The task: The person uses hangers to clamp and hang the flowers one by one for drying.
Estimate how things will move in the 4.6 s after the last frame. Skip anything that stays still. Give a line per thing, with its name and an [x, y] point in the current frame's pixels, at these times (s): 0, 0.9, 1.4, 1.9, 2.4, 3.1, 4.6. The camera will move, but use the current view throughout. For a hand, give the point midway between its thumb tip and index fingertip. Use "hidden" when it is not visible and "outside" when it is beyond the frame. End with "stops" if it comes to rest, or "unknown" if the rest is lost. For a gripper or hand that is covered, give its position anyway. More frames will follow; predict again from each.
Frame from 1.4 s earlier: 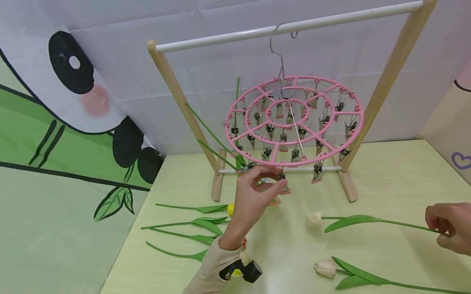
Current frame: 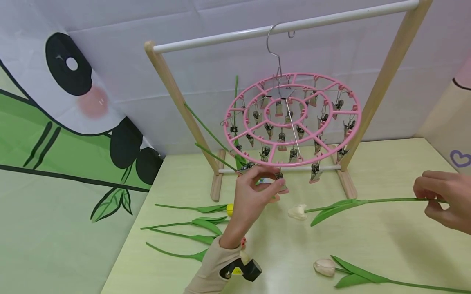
cream white tulip: [361, 203] [344, 204] [338, 209] [332, 210] [321, 214] [319, 212] [310, 217]
left hand: [275, 176] [275, 176] [275, 175] [275, 175] [275, 176] [271, 178] [316, 190]
right hand: [418, 202] [403, 191] [396, 189] [388, 185] [375, 185] [366, 182] [329, 179]

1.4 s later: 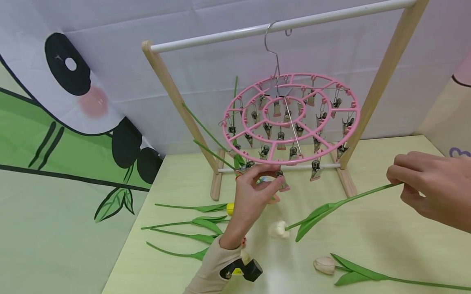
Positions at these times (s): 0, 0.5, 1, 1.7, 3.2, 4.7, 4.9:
cream white tulip: [339, 205] [333, 206] [323, 210] [320, 208] [311, 214] [292, 207] [288, 205]
left hand: [275, 173] [275, 173] [275, 174] [271, 176] [316, 186] [290, 186] [285, 184]
right hand: [397, 183] [388, 179] [375, 179] [367, 176] [330, 175] unknown

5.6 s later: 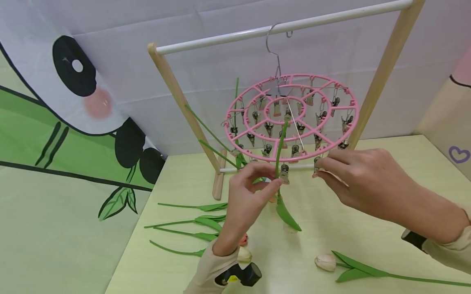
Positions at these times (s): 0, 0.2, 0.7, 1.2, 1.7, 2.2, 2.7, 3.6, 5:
cream white tulip: [280, 197] [276, 195] [272, 192] [270, 191] [265, 190] stops
left hand: [272, 176] [269, 174] [262, 172] [260, 173] [255, 173] [254, 172] [252, 171] [248, 167] [253, 166]
right hand: [311, 175] [307, 175] [294, 179] [279, 176] [272, 175] [276, 176] [279, 173] [282, 174] [273, 177]

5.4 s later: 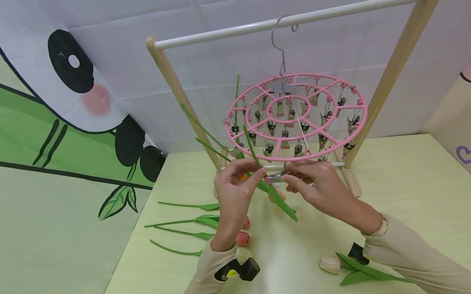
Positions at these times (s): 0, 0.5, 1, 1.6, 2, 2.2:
cream white tulip: [269, 185] [263, 185] [262, 183] [254, 182] [250, 178] [252, 178]
left hand: [255, 165] [251, 167] [244, 167] [232, 166] [225, 164] [225, 165]
right hand: [276, 176] [278, 178] [287, 184] [303, 192] [313, 198] [318, 199]

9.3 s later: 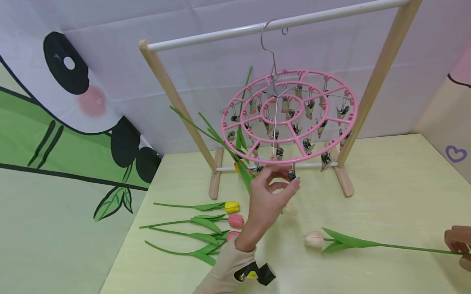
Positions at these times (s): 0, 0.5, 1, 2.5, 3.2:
pale pink tulip: hidden hidden [367, 224] [343, 214] [328, 210]
left hand: [289, 174] [288, 174] [283, 172] [277, 170] [275, 172]

